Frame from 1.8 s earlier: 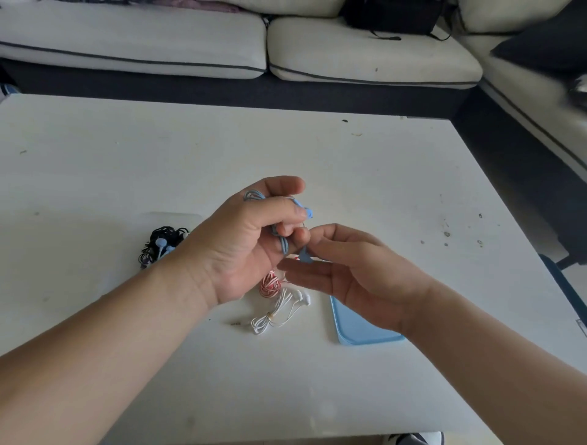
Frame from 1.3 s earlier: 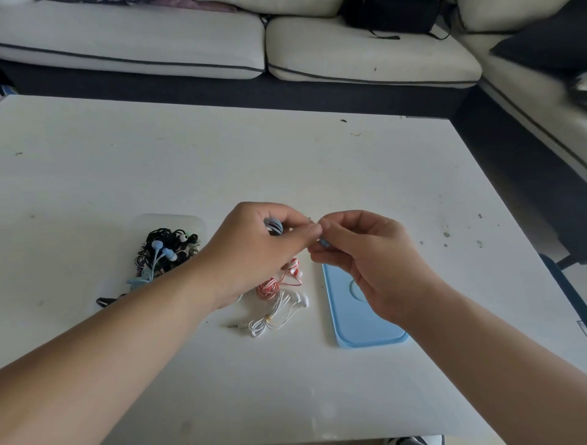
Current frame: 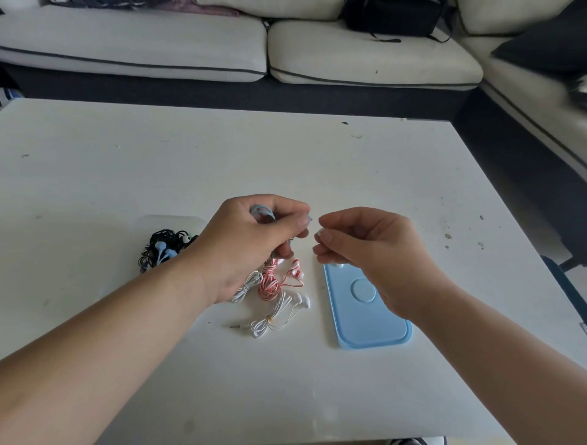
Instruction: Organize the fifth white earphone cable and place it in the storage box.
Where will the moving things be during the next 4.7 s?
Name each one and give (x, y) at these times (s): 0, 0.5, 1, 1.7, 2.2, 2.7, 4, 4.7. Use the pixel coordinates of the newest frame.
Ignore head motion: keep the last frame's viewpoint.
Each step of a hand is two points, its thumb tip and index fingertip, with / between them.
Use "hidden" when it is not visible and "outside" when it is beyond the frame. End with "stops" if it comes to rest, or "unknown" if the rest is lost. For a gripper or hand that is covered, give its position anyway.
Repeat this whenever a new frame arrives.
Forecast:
gray-blue earphones: (266, 215) (271, 218) (272, 220) (270, 218) (273, 221) (273, 225) (267, 228) (273, 262)
left hand: (304, 219)/(308, 212) (311, 228)/(310, 210) (310, 230)/(310, 220) (308, 227)/(314, 220) (315, 233)/(315, 228) (312, 239)/(316, 236) (307, 233)/(309, 232) (294, 267)/(290, 267)
right hand: (327, 238)/(324, 226) (327, 236)/(328, 227) (328, 237)/(326, 225) (333, 235)/(321, 228) (331, 239)/(316, 234) (331, 237)/(325, 232) (328, 229)/(316, 228) (318, 251)/(313, 256)

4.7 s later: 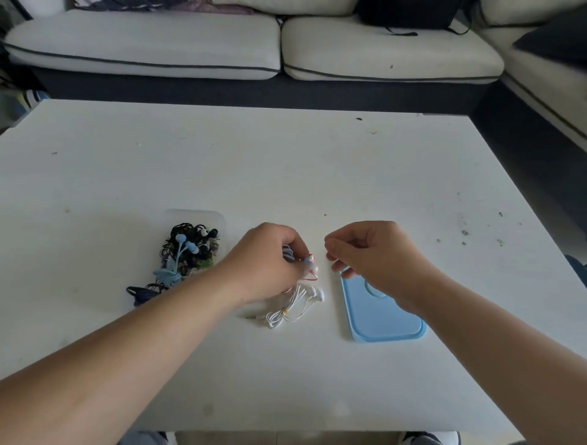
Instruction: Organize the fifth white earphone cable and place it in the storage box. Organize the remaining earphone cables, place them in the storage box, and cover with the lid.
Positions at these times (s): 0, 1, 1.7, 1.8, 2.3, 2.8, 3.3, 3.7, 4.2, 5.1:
gray-blue earphones: (289, 254) (225, 283) (225, 283) (225, 283) (225, 283) (225, 283) (225, 283) (225, 283) (225, 283) hidden
light blue earphones: (172, 268) (176, 254) (158, 245) (159, 242) (184, 249) (215, 257) (207, 262) stops
black earphones: (185, 232) (185, 232) hidden hidden hidden hidden (180, 237) (163, 210) (149, 211) (222, 283)
black knotted earphones: hidden hidden hidden hidden hidden hidden hidden (159, 252) (159, 252) (165, 238)
left hand: (309, 261)/(305, 260) (193, 261)/(178, 239) (166, 217)/(187, 215) (168, 211)/(188, 208) (193, 222)/(205, 216) (212, 242)/(233, 232) (204, 239)/(182, 239) (170, 220)/(173, 199) (162, 192)/(182, 180) (195, 247)/(186, 248)
right hand: (333, 245)/(328, 250) (210, 247)/(210, 258) (215, 249)/(199, 221) (215, 251)/(193, 224) (227, 223)/(224, 217) (256, 230)/(241, 225) (237, 236)/(221, 230) (236, 232)/(222, 225) (218, 246)/(191, 221) (236, 240)/(235, 228)

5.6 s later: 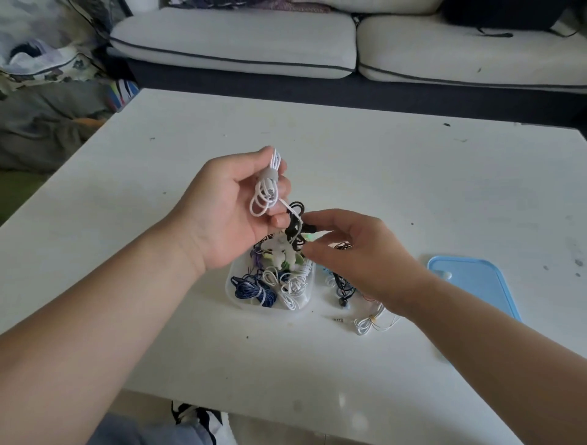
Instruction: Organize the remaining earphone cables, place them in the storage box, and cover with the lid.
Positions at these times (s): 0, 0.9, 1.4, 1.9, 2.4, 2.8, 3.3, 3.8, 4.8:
white earphones with gray tie: (268, 185) (264, 207) (280, 219) (275, 218) (259, 242) (261, 241) (271, 235) (303, 225) (368, 229)
black knotted earphones: (296, 225) (311, 237) (321, 236) (317, 228) (299, 216) (302, 218) (314, 219) (336, 243) (383, 267)
left hand: (278, 156)/(281, 174) (289, 211)/(299, 201) (312, 231)/(322, 218) (290, 237)/(315, 198) (269, 218)/(309, 188) (271, 215)/(311, 195) (313, 198)/(317, 208) (340, 245)/(357, 216) (381, 239)/(391, 200)
right hand: (305, 245)/(304, 217) (325, 225)/(303, 240) (337, 241)/(303, 235) (344, 238)/(312, 224) (357, 235)/(325, 217) (345, 225)/(322, 223) (350, 248)/(325, 228) (345, 254)/(339, 221) (383, 251)/(387, 232)

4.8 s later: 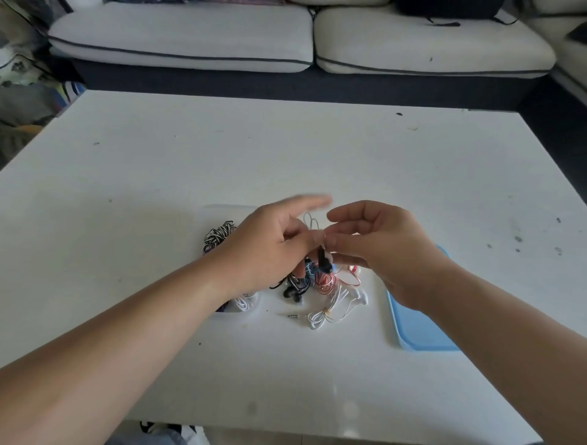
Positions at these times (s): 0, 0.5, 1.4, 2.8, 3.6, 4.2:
white earphones with gray tie: (310, 223) (297, 229) (279, 274) (277, 271) stops
black knotted earphones: (324, 261) (298, 293) stops
left hand: (322, 232)/(330, 192) (338, 233)/(337, 230) (323, 220)/(324, 217) (322, 226)/(326, 225) (321, 217)/(319, 216) (321, 221)/(319, 220)
right hand: (326, 244)/(330, 225) (404, 224)/(396, 230) (352, 228)/(346, 214) (343, 233)/(329, 229) (342, 224)/(328, 229) (337, 227)/(332, 223)

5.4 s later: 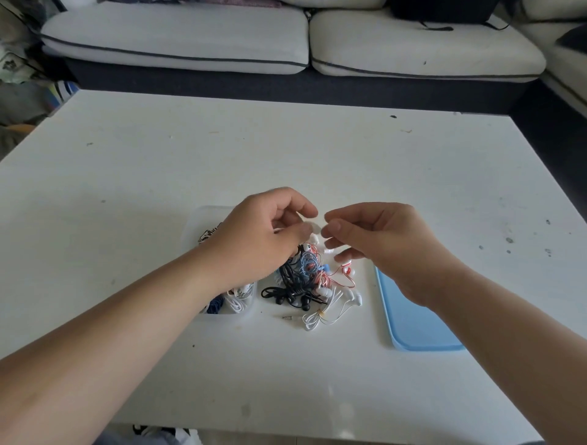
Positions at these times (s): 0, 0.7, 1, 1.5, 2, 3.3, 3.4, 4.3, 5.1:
light blue earphones: hidden (268, 246) (279, 245) (231, 242) (172, 239) hidden hidden hidden hidden
red and white earphones: (322, 279) (343, 270) (333, 285) (240, 205) (245, 243) (314, 242) stops
white earphones with yellow tie: (321, 314) (322, 315) (324, 308) (241, 221) hidden (208, 273) stops
clear plastic storage box: (219, 261) (219, 261) (219, 261) (219, 261) (219, 261) (211, 266) (212, 265) (285, 254) (304, 257)
left hand: (308, 225)/(315, 216) (312, 317)/(326, 270) (323, 294)/(334, 278) (237, 236)/(256, 197) (243, 283)/(254, 240) (200, 231)/(205, 216) (194, 225)/(203, 219) (290, 272)/(292, 217) (324, 257)/(324, 250)
right hand: (334, 228)/(329, 225) (349, 304)/(344, 274) (348, 295)/(332, 273) (267, 225)/(242, 202) (240, 254)/(230, 223) (256, 254)/(261, 244) (246, 245)/(254, 236) (321, 238)/(326, 246) (413, 255)/(423, 240)

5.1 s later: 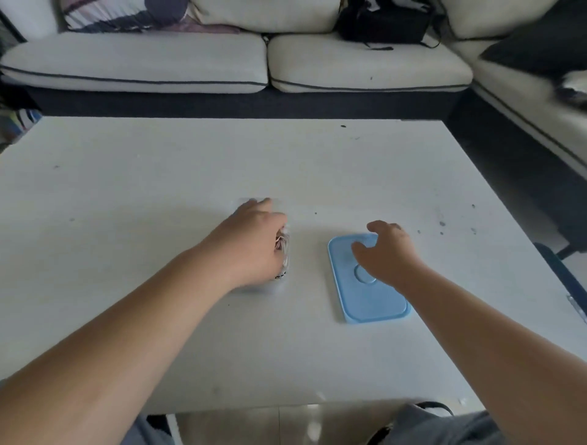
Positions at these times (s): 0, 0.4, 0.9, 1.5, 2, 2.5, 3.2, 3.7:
light blue plastic lid: (368, 278) (366, 275) (336, 211) (262, 237) (260, 241) (257, 242) (254, 242) (243, 224)
left hand: (278, 247)/(277, 242) (355, 317)/(342, 304) (342, 240)/(341, 246) (230, 236)/(228, 235) (224, 243)/(224, 240) (263, 259)/(257, 234) (290, 272)/(261, 225) (282, 251)/(250, 212)
right hand: (359, 242)/(369, 229) (383, 264)/(395, 268) (335, 196)/(339, 219) (287, 210)/(293, 215) (286, 217)/(292, 210) (282, 216)/(277, 204) (286, 226)/(282, 208) (275, 208)/(266, 220)

